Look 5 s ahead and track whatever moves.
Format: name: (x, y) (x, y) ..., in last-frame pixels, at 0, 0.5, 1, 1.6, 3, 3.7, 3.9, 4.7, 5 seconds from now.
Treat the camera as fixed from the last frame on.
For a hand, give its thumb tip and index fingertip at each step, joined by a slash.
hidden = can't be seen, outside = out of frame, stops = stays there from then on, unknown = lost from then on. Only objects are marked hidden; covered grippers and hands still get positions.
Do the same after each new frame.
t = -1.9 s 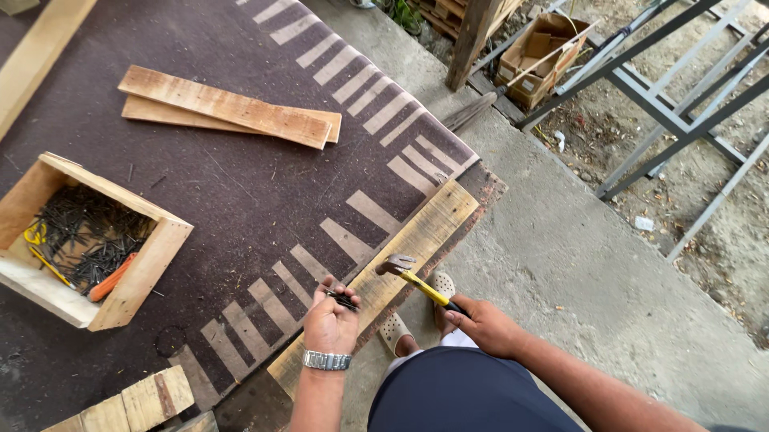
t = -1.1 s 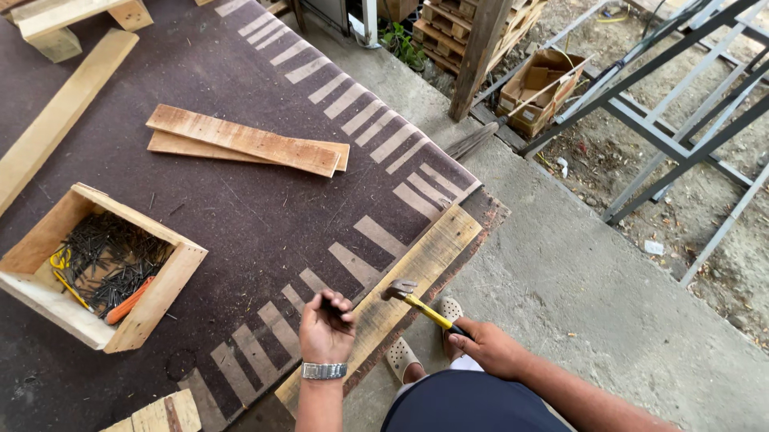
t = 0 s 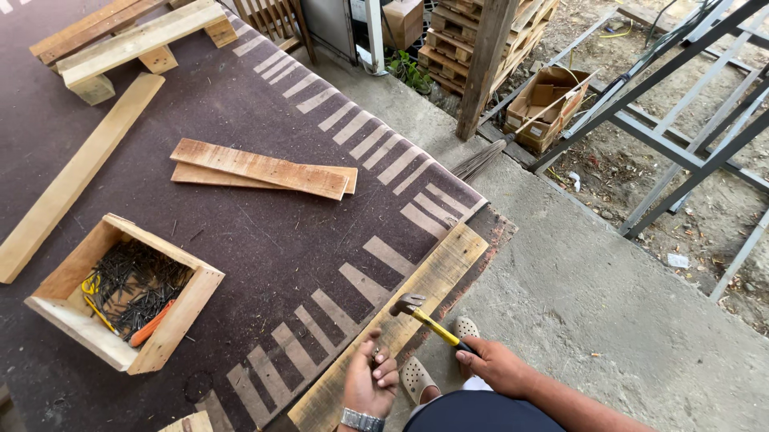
claw hammer with yellow and black handle: (436, 328) (429, 329) (432, 329) (436, 329) (450, 338) (447, 340) (457, 330) (451, 337) (524, 338)
bunch of dark nails: (375, 361) (350, 345) (347, 340) hidden hidden hidden hidden hidden hidden
left hand: (363, 339)/(372, 332) (336, 330)/(350, 327) (336, 320)/(343, 323) (361, 335)/(361, 329) (399, 331)/(398, 328) (400, 331)/(396, 327) (373, 333)/(367, 318) (355, 329)/(350, 330) (354, 331)/(350, 332)
right hand: (459, 353)/(465, 360) (453, 355)/(462, 361) (456, 354)/(463, 360) (462, 356)/(468, 361) (473, 365)/(477, 357) (470, 363)/(476, 357) (481, 360)/(483, 353) (470, 358)/(485, 356) (485, 355)/(484, 345)

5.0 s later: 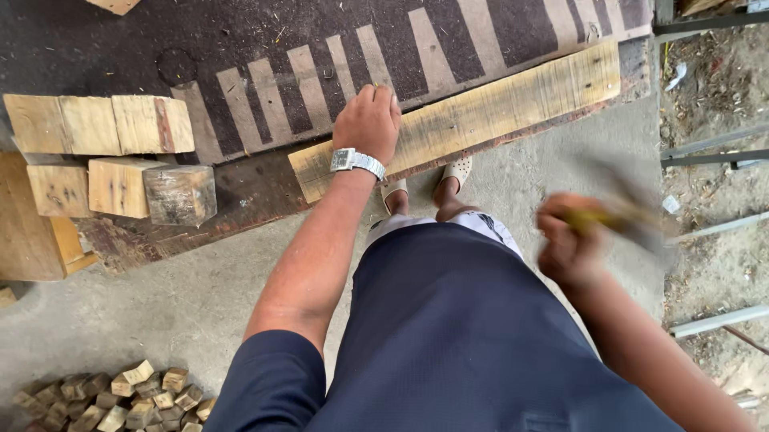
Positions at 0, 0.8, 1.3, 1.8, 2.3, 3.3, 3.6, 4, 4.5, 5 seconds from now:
claw hammer with yellow and black handle: (601, 216) (627, 205) (500, 173) (478, 169) (557, 174) (649, 11) (621, 30) (615, 37) (645, 87) (626, 95)
left hand: (394, 102)/(387, 101) (391, 103)/(384, 98) (386, 105)/(381, 93) (373, 101)/(367, 86) (436, 82)/(443, 79) (536, 134)/(532, 61) (538, 142)/(533, 70) (543, 145)/(540, 67) (540, 140)/(531, 68) (542, 137)/(528, 65)
right hand: (541, 209)/(543, 199) (543, 206)/(541, 208) (514, 203)/(520, 202) (491, 201)/(502, 199) (571, 208)/(569, 206) (666, 37)/(652, 20) (644, 51)/(620, 25) (639, 65)/(624, 28) (659, 122)/(653, 84) (637, 130)/(633, 93)

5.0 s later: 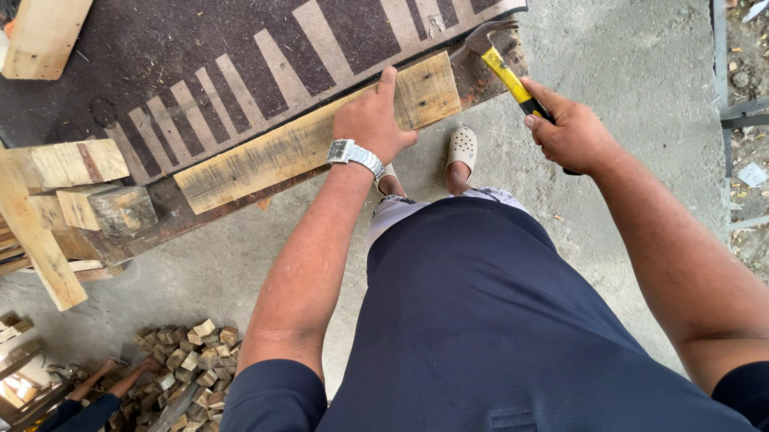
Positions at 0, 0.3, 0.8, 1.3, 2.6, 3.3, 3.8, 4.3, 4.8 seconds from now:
claw hammer with yellow and black handle: (511, 82) (507, 82) (506, 82) (506, 82) (501, 86) (510, 83) (450, 99) (462, 93) (454, 97)
bunch of dark nails: hidden hidden hidden hidden (379, 126) (388, 109) (419, 154) (406, 144) (442, 165)
left hand: (418, 140)/(386, 66) (416, 140)/(384, 64) (415, 136)/(382, 62) (403, 118)/(376, 68) (373, 100)/(378, 85) (384, 85)/(389, 73) (407, 124)/(410, 119) (403, 123)/(408, 120) (452, 169)/(452, 159)
right hand: (526, 122)/(524, 78) (524, 124)/(522, 81) (522, 124)/(520, 81) (520, 125)/(518, 82) (516, 129)/(515, 87) (486, 147)/(506, 135) (439, 163)/(458, 147) (453, 160)/(469, 142) (461, 159)/(470, 144)

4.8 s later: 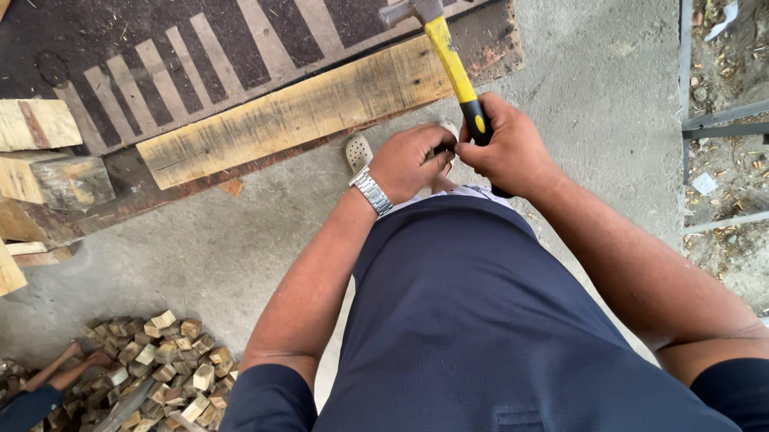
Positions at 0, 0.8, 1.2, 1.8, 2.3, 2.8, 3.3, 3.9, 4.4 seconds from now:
claw hammer with yellow and black handle: (458, 77) (495, 106) (519, 111) (509, 100) (526, 81) (505, 85) (531, 58) (720, 57) (606, 124)
left hand: (449, 155)/(450, 145) (418, 70)/(414, 60) (424, 73)/(418, 66) (422, 71)/(418, 64) (355, 53)/(344, 28) (360, 53)/(352, 32) (363, 53)/(353, 34) stops
right hand: (460, 144)/(470, 129) (511, 147)/(519, 123) (521, 148)/(530, 126) (520, 142)/(528, 123) (537, 134)/(545, 115) (523, 129)/(531, 123) (549, 112)/(558, 112) (594, 113)/(596, 103) (531, 127)/(547, 118)

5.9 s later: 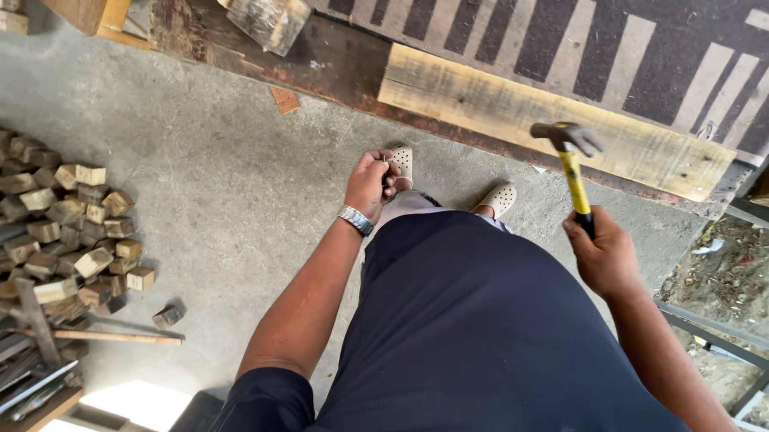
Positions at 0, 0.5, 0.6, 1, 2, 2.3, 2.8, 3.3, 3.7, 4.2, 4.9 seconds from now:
claw hammer with yellow and black handle: (574, 182) (505, 179) (503, 178) (490, 167) (482, 170) (478, 170) (493, 170) (480, 165) (508, 175) (570, 205) (458, 166)
bunch of dark nails: (387, 178) (386, 98) (388, 99) (402, 85) (402, 90) (403, 92) hidden hidden hidden hidden hidden
left hand: (385, 163)/(391, 153) (392, 106)/(400, 102) (402, 102)/(410, 98) (427, 107)/(431, 101) (427, 112)/(431, 107) (426, 112)/(430, 107) (413, 135)/(416, 47) (410, 128)/(419, 55) stops
right hand: (569, 224)/(574, 227) (503, 220)/(513, 224) (501, 219)/(511, 222) (484, 205)/(493, 207) (478, 194)/(490, 193) (477, 200)/(490, 198) (488, 206)/(497, 209) (483, 196)/(494, 201) (494, 201)/(501, 206) (515, 210)/(517, 208) (471, 199)/(484, 202)

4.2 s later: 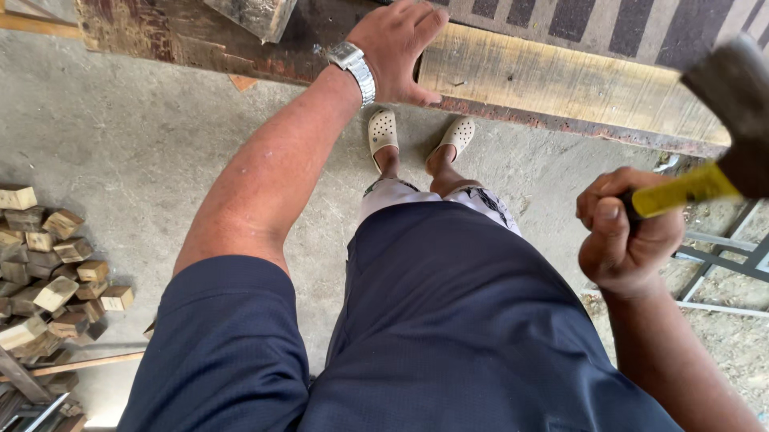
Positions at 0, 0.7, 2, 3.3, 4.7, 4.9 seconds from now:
claw hammer with yellow and black handle: (679, 192) (505, 146) (500, 140) (559, 230) outside outside
weathered yellowish plank with grey saw marks: (589, 88) (593, 79) (596, 76) (597, 81) (640, 4) outside
left hand: (431, 103)/(441, 20) (431, 98)/(440, 13) (434, 96)/(442, 11) (417, 96)/(431, 13) (414, 227)/(401, 223) (416, 225)/(405, 222)
right hand: (592, 193)/(589, 190) (516, 177)/(530, 178) (522, 169)/(531, 176) (547, 254)/(550, 257) (753, 44)/outside outside

